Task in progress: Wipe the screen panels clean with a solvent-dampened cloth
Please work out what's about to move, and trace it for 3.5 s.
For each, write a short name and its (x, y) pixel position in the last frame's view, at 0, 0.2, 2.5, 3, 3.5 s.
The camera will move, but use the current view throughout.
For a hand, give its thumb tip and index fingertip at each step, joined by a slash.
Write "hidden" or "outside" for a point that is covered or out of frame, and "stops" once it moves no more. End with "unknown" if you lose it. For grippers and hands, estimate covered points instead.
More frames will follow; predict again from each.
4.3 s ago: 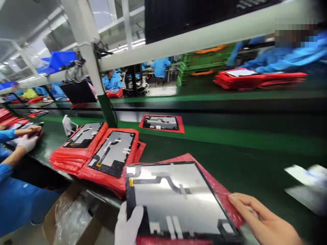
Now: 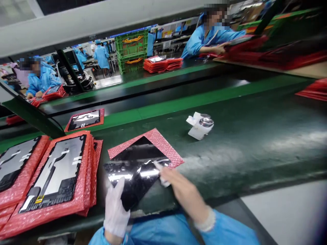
white wiping cloth: (162, 174) (194, 161) hidden hidden (145, 163)
tablet screen panel: hidden (135, 148) (117, 113) stops
tablet screen panel: (56, 171) (56, 171) (64, 194) (147, 171) (148, 166)
red bubble-wrap sleeve: (56, 176) (56, 176) (84, 176) (151, 160) (154, 161)
right hand: (171, 184)/(157, 177) (200, 160)/(190, 153) (106, 132)/(112, 137) (185, 152)/(186, 154) (148, 171)/(142, 171)

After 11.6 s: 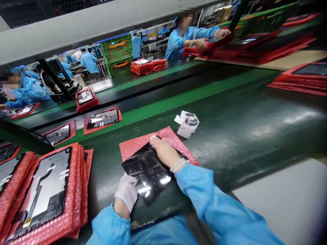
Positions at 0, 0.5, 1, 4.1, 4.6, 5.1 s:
white wiping cloth: (153, 139) hidden hidden (138, 197) (135, 174) (140, 162)
tablet screen panel: hidden hidden (161, 169) (106, 123) stops
tablet screen panel: (43, 191) (43, 191) (43, 191) (145, 184) (145, 185) hidden
red bubble-wrap sleeve: (157, 152) (166, 162) (171, 180) (107, 124) stops
right hand: (149, 153)/(142, 148) (200, 154)/(192, 150) (187, 150)/(190, 158) (151, 187)/(140, 184) (136, 179)/(129, 181) (150, 162)/(143, 163)

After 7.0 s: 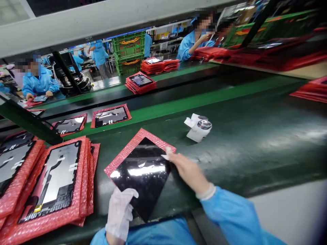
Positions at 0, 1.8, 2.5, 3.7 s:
white wiping cloth: (168, 154) hidden hidden (141, 163)
tablet screen panel: (142, 176) (135, 109) stops
tablet screen panel: (54, 180) (54, 180) (48, 193) (144, 176)
red bubble-wrap sleeve: (54, 184) (54, 184) (60, 186) (149, 164)

